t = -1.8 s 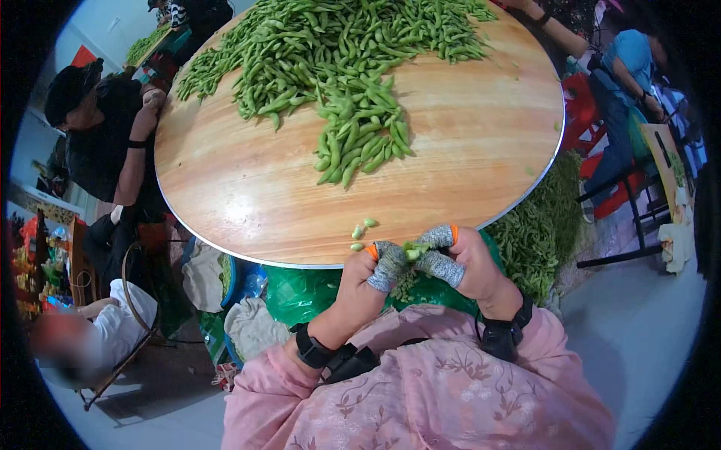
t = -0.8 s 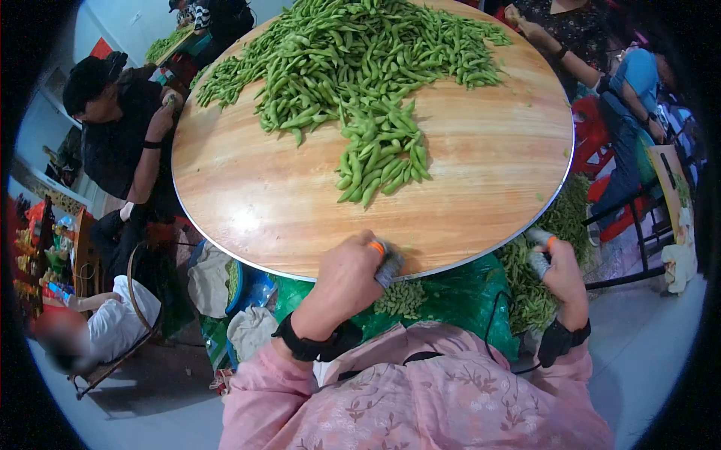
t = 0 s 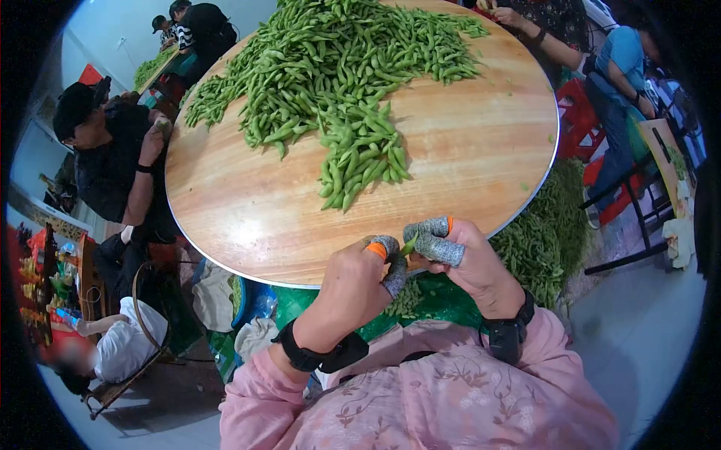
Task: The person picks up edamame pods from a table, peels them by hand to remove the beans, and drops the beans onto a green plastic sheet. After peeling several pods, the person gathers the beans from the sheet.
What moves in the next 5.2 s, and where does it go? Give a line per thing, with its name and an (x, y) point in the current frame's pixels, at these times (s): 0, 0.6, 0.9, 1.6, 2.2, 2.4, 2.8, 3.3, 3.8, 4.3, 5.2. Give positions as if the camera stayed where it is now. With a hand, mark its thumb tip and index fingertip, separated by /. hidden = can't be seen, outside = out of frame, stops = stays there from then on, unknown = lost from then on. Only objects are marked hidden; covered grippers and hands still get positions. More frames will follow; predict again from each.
green edamame pod: (408, 246) (408, 267) (396, 277) (399, 278) (411, 285) (422, 285) (401, 288) (392, 289) (383, 291) (429, 283) hidden
left hand: (393, 265)/(392, 254) (384, 293)/(393, 272) (386, 291)/(389, 276) (392, 296)/(380, 290) (414, 301)/(408, 291) (417, 304)/(418, 286) (394, 310)/(395, 290) (386, 311)/(384, 290) (377, 292)/(385, 309) (377, 306)/(378, 293) (352, 201)/(343, 192)
right hand: (421, 241)/(407, 236) (421, 266)/(418, 274) (422, 281)/(421, 282) (422, 288)/(421, 285) (434, 289)/(427, 283) (435, 295)/(424, 285) (408, 299)/(398, 297) (396, 301)/(388, 297) (402, 309)/(392, 289) (445, 289)/(436, 281) (444, 283)/(435, 272)

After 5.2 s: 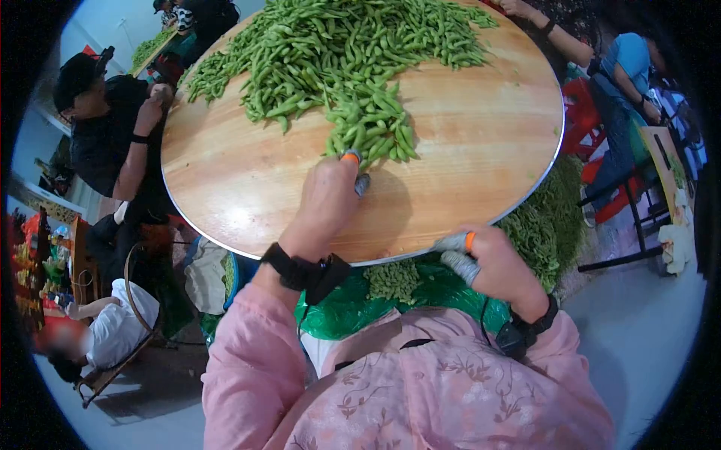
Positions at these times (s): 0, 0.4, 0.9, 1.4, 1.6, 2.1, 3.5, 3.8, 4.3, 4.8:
green edamame pod: hidden hidden (402, 255) (419, 255) (421, 255) (418, 258) (409, 281) hidden hidden hidden
left hand: (358, 177)/(349, 168) (355, 197)/(353, 185) (399, 272)/(396, 249) (405, 277)/(403, 260) (401, 281)/(404, 261) (411, 273)/(412, 275) (403, 291)/(404, 281) (368, 203)/(364, 193) (345, 180)/(346, 174) (359, 200)/(358, 203)
right hand: (452, 264)/(443, 252) (434, 264)/(424, 248) (429, 259)/(415, 250) (433, 259)/(419, 261) (433, 255)/(419, 261) (427, 257)/(417, 261) (429, 282)/(415, 276) (530, 241)/(529, 229) (456, 240)/(453, 226) (418, 226)/(410, 207)

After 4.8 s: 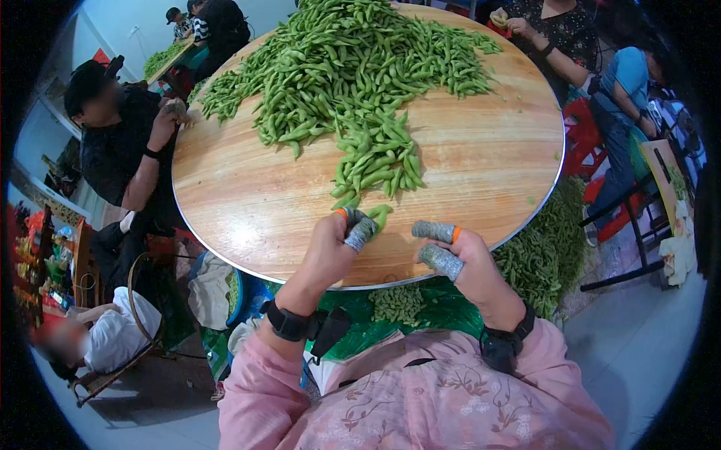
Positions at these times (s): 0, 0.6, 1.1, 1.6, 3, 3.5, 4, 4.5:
green edamame pod: hidden (415, 260) (421, 266) (412, 282) hidden hidden hidden hidden
green edamame pod: (380, 210) (378, 212) (378, 212) (378, 212) hidden (427, 266) (420, 277) (424, 282)
left hand: (369, 227)/(368, 230) (403, 268)/(406, 270) (411, 282)/(411, 276) (400, 284)/(404, 290) (383, 215)/(371, 208) (402, 261)/(405, 258) (427, 298)/(420, 291) (392, 309)/(398, 297)
right hand: (424, 252)/(417, 234) (425, 264)/(413, 265) (428, 272)/(420, 271) (427, 289)/(418, 284) (508, 267)/(505, 254) (434, 278)/(425, 259) (443, 280)/(431, 271) (437, 283)/(430, 285)

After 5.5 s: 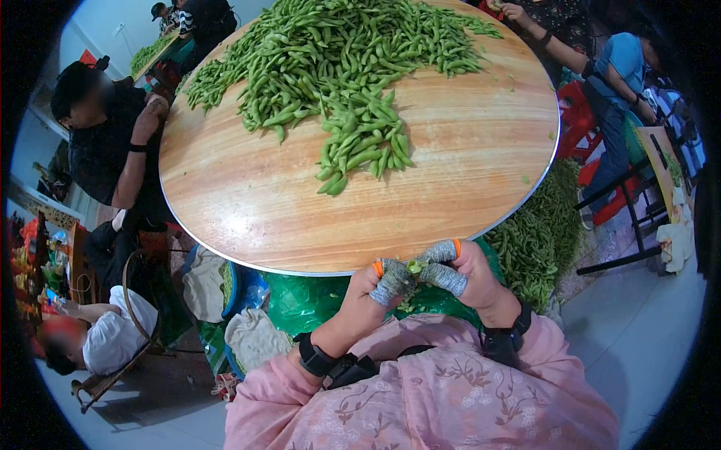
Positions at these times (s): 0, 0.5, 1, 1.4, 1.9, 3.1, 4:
green edamame pod: (415, 268) (405, 273) (405, 286) hidden hidden hidden hidden
left hand: (405, 273)/(409, 284) (413, 277)/(409, 286) (390, 297)/(398, 285) (337, 225)/(358, 202) (326, 182)/(318, 172) (382, 286)/(387, 265) (403, 286)/(401, 280)
right hand: (422, 274)/(418, 270) (420, 279)/(413, 274) (416, 289)/(409, 285) (523, 243)/(527, 231) (471, 254)/(467, 241) (414, 270)/(401, 266) (414, 275)/(409, 274)

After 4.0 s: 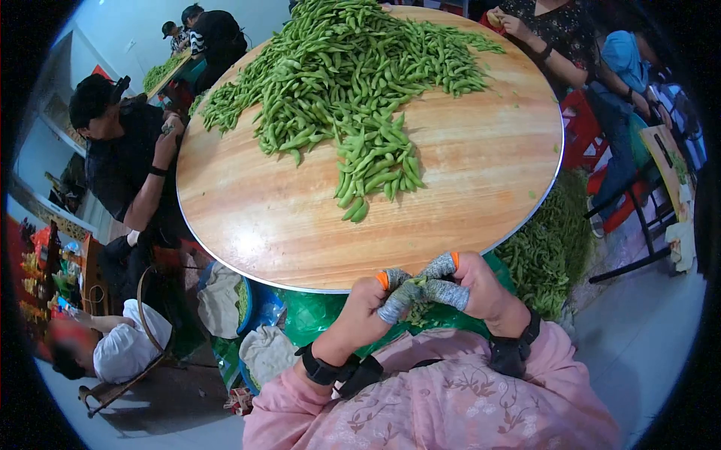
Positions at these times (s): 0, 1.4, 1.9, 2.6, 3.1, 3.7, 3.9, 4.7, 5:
green edamame pod: (418, 282) (412, 267) (409, 287) hidden hidden hidden hidden hidden hidden
left hand: (416, 300)/(413, 294) (399, 280)/(402, 285) (416, 305)/(418, 296) (393, 213)/(389, 195) (389, 189)/(380, 183) (415, 286)/(416, 279) (411, 289)/(414, 279) (425, 286)/(421, 285) (418, 279)/(423, 289)
right hand: (425, 289)/(421, 289) (416, 287)/(408, 282) (419, 301)/(411, 297) (550, 262)/(547, 248) (453, 269)/(443, 250) (442, 269)/(431, 270) (443, 271)/(433, 272) (433, 279)/(426, 279) (429, 285)/(424, 283)

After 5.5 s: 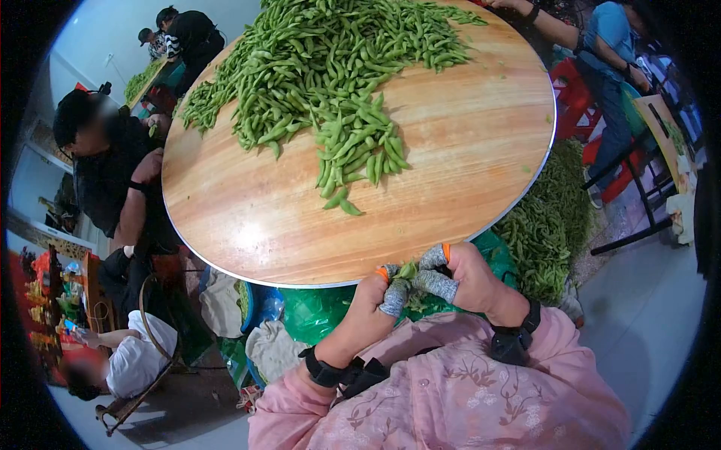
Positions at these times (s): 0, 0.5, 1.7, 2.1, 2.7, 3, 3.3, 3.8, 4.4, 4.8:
green edamame pod: (350, 208) (350, 208) (414, 264) (416, 263) (414, 267) (409, 273) (410, 290) hidden hidden hidden
green edamame pod: hidden hidden (330, 196) (330, 196) (330, 196) (330, 196) (330, 196) (335, 212) (340, 229) (343, 229)
left hand: (410, 285)/(415, 280) (416, 294)/(414, 287) (409, 280)/(410, 265) (398, 286)/(400, 269) (406, 288)/(405, 274) (406, 282)/(411, 289) (407, 302)/(408, 293) (333, 209)/(325, 196) (345, 229)/(332, 219) (355, 227)/(339, 219)
right hand: (419, 281)/(421, 280) (419, 297)/(408, 288) (424, 266)/(414, 253) (428, 270)/(417, 265) (421, 274)/(414, 272) (423, 283)/(417, 279) (429, 298)/(423, 291) (523, 234)/(518, 217) (489, 265)/(486, 258) (432, 255)/(423, 238)

